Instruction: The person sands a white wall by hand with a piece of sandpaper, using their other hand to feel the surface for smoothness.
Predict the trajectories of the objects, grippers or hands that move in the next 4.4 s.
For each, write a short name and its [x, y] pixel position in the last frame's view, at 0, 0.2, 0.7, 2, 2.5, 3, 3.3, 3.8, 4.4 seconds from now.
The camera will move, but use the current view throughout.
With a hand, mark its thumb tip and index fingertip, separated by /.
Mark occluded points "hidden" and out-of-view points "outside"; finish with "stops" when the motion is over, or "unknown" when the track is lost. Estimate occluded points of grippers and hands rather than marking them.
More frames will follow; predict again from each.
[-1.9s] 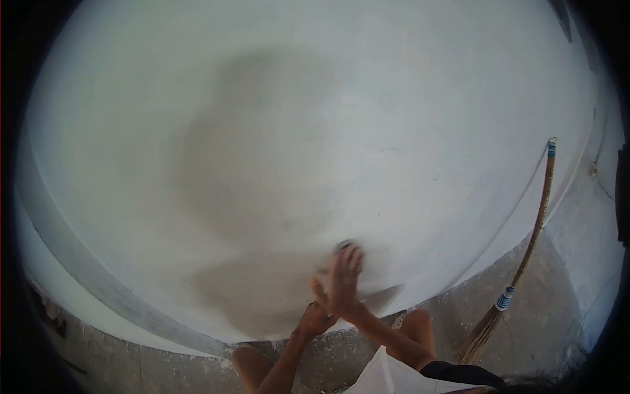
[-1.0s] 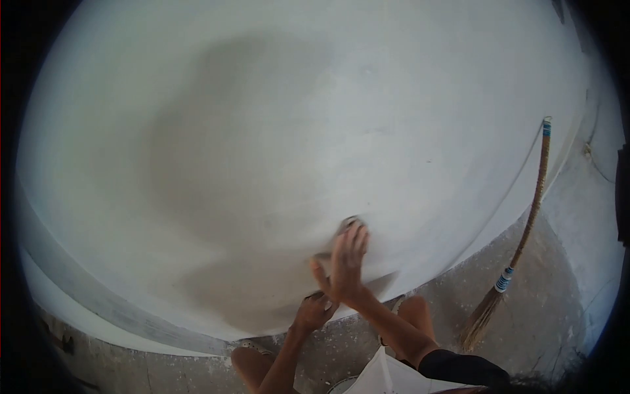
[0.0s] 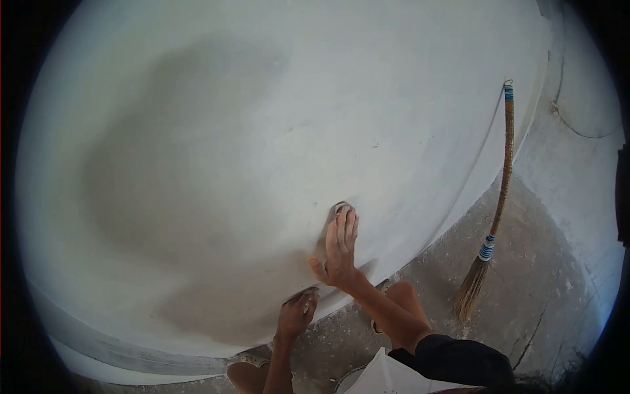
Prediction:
small grey piece of sandpaper: [341, 212] [369, 185] [309, 222] [267, 241] [308, 207] [342, 191] [354, 183] [346, 113] [183, 124]
left hand: [314, 298]/[314, 293] [315, 299]/[315, 294] [320, 304]/[313, 296] [320, 309]/[312, 291] [320, 305]/[314, 292] [324, 303]/[320, 295] [329, 301]/[325, 292] [331, 300]/[327, 289] [312, 305]/[310, 294]
right hand: [307, 258]/[331, 215] [324, 236]/[354, 196] [279, 277]/[291, 236] [251, 290]/[250, 256] [270, 261]/[282, 225] [294, 242]/[319, 205] [308, 238]/[325, 201] [294, 197]/[320, 139] [216, 190]/[177, 111]

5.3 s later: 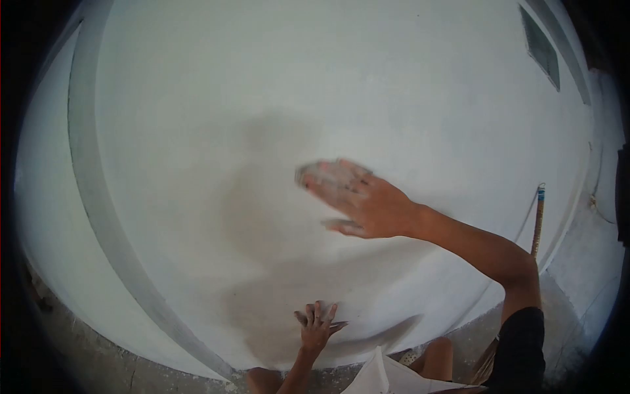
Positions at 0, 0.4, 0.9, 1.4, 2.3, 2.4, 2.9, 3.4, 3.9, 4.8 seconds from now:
small grey piece of sandpaper: [311, 175] [291, 151] [315, 276] [363, 267] [380, 259] [378, 253] [374, 255] [400, 241] [384, 235] [312, 240]
right hand: [331, 210]/[314, 164] [307, 209]/[293, 156] [329, 297]/[315, 271] [360, 288]/[362, 261] [353, 285]/[371, 260] [351, 282]/[369, 256] [347, 286]/[365, 259] [365, 276]/[385, 250] [345, 271]/[373, 243] [288, 280]/[300, 250]

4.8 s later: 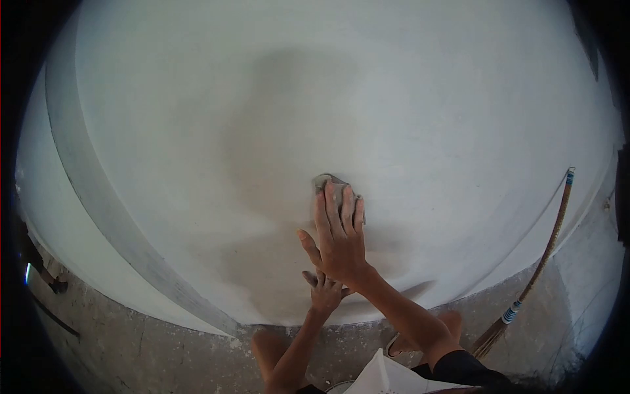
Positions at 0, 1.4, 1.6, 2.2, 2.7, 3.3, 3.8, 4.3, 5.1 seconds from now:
small grey piece of sandpaper: [333, 188] [262, 194] [265, 201] [254, 190] [270, 204] [283, 225] [252, 211] [242, 212] [264, 222]
left hand: [353, 285]/[341, 263] [280, 293]/[244, 269] unknown
right hand: [301, 238]/[318, 200] [235, 235]/[249, 197] [246, 243]/[254, 210] [241, 239]/[248, 203] [259, 249]/[258, 215] [274, 258]/[270, 227] [247, 252]/[244, 219] [236, 253]/[235, 220] [234, 251]/[251, 221]

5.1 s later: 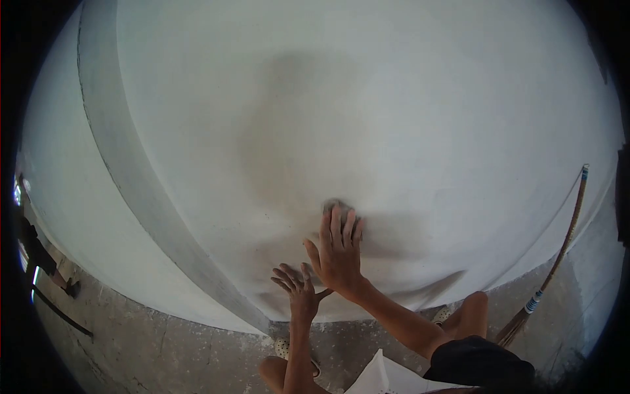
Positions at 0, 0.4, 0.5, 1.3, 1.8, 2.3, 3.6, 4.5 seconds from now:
small grey piece of sandpaper: [339, 212] [341, 219] [332, 193] [337, 224] [342, 222] [387, 207] [559, 19] hidden
right hand: [305, 242]/[325, 211] [307, 249]/[326, 217] [299, 236]/[318, 200] [316, 258]/[323, 226] [328, 255]/[329, 224] [369, 241]/[377, 209] [551, 34]/[557, 20] unknown

